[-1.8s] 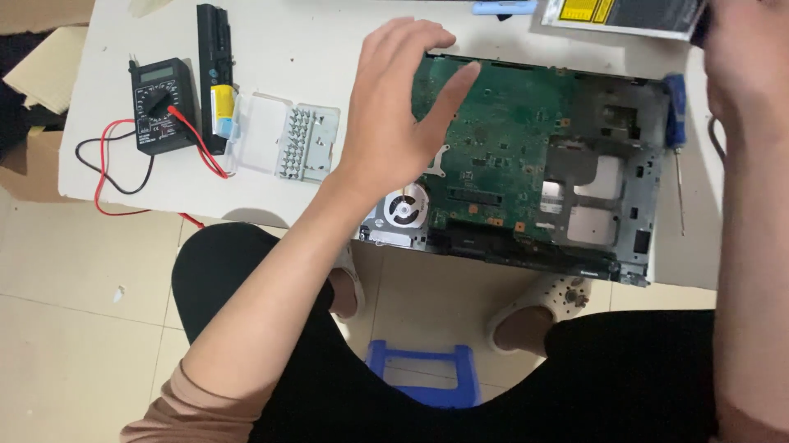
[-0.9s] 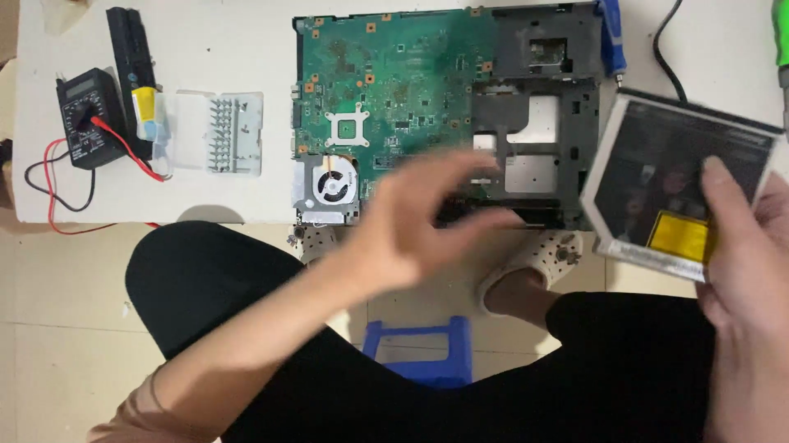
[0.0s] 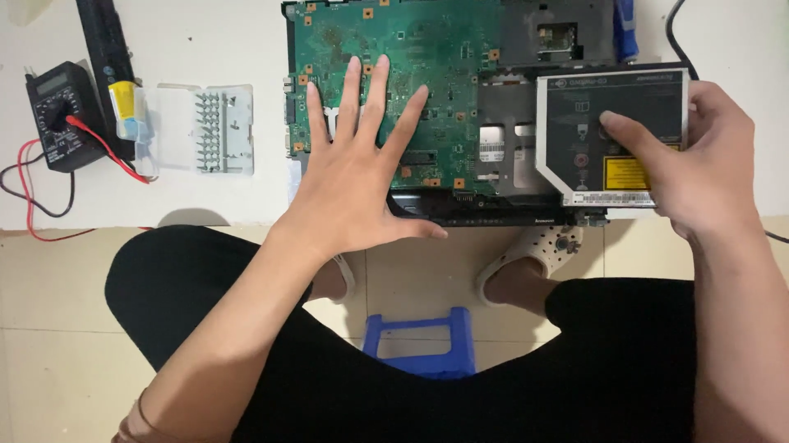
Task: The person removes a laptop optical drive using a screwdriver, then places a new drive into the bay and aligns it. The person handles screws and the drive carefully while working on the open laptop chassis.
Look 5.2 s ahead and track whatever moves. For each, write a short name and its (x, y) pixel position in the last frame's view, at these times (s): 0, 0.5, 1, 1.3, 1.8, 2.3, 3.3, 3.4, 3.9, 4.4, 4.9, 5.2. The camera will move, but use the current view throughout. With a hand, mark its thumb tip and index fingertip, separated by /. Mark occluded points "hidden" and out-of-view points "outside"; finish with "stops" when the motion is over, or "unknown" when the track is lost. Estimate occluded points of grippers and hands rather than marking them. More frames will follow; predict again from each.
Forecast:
black and silver optical drive with yellow label: (613, 135) (621, 132) (594, 132) (602, 128) (649, 137) (653, 138) (642, 136) (641, 136) (637, 139) (645, 139) stops
right hand: (611, 116)/(645, 104) (618, 114)/(667, 103) (587, 119)/(641, 105) (595, 114)/(652, 101) (644, 119)/(711, 97) (651, 119)/(709, 97) (645, 110)/(692, 98) (645, 112)/(692, 99) (639, 111)/(678, 108) (647, 112)/(688, 109) (661, 117)/(691, 110) (655, 122)/(680, 110)

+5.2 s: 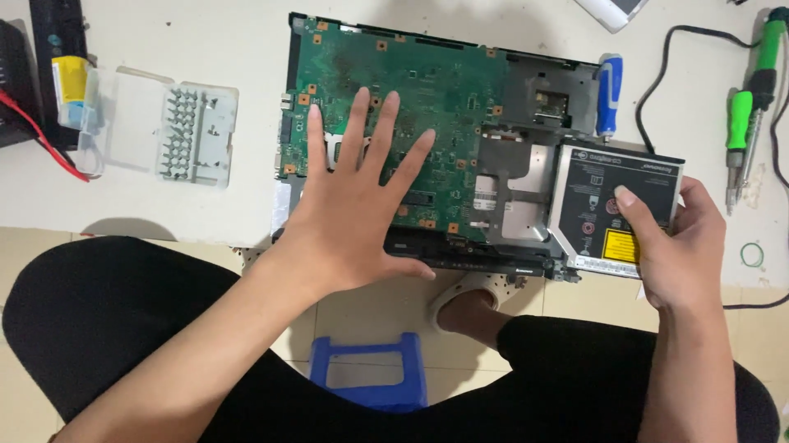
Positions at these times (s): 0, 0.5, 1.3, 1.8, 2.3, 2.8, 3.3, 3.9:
black and silver optical drive with yellow label: (614, 207) (618, 202) (614, 203) (608, 201) (609, 202) (628, 201) (571, 199) (564, 199)
right hand: (625, 191)/(643, 184) (625, 186)/(649, 184) (621, 185)/(642, 185) (612, 179)/(631, 175) (617, 180)/(637, 180) (634, 173)/(671, 173) (572, 174)/(602, 174) (566, 176)/(606, 185)

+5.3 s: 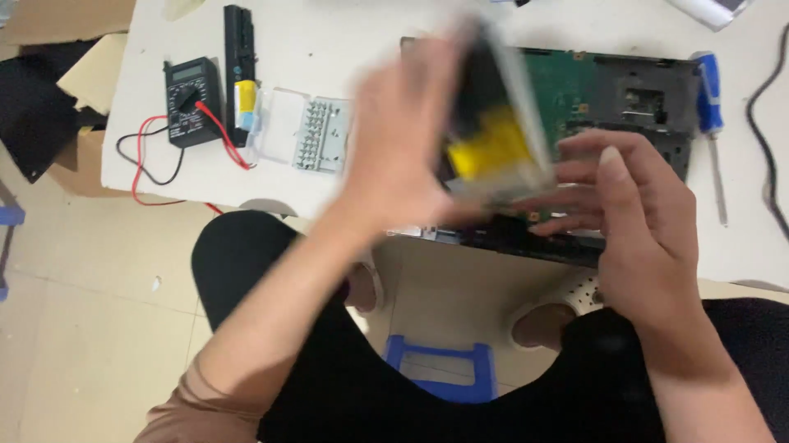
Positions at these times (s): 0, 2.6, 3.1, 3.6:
black and silver optical drive with yellow label: (491, 113) (325, 47) stops
open laptop chassis with green motherboard: (542, 154) (523, 153) (525, 156) (533, 163)
left hand: (502, 192)/(462, 27) (422, 54)/(411, 30) (418, 45)/(400, 41) (422, 47)/(385, 97)

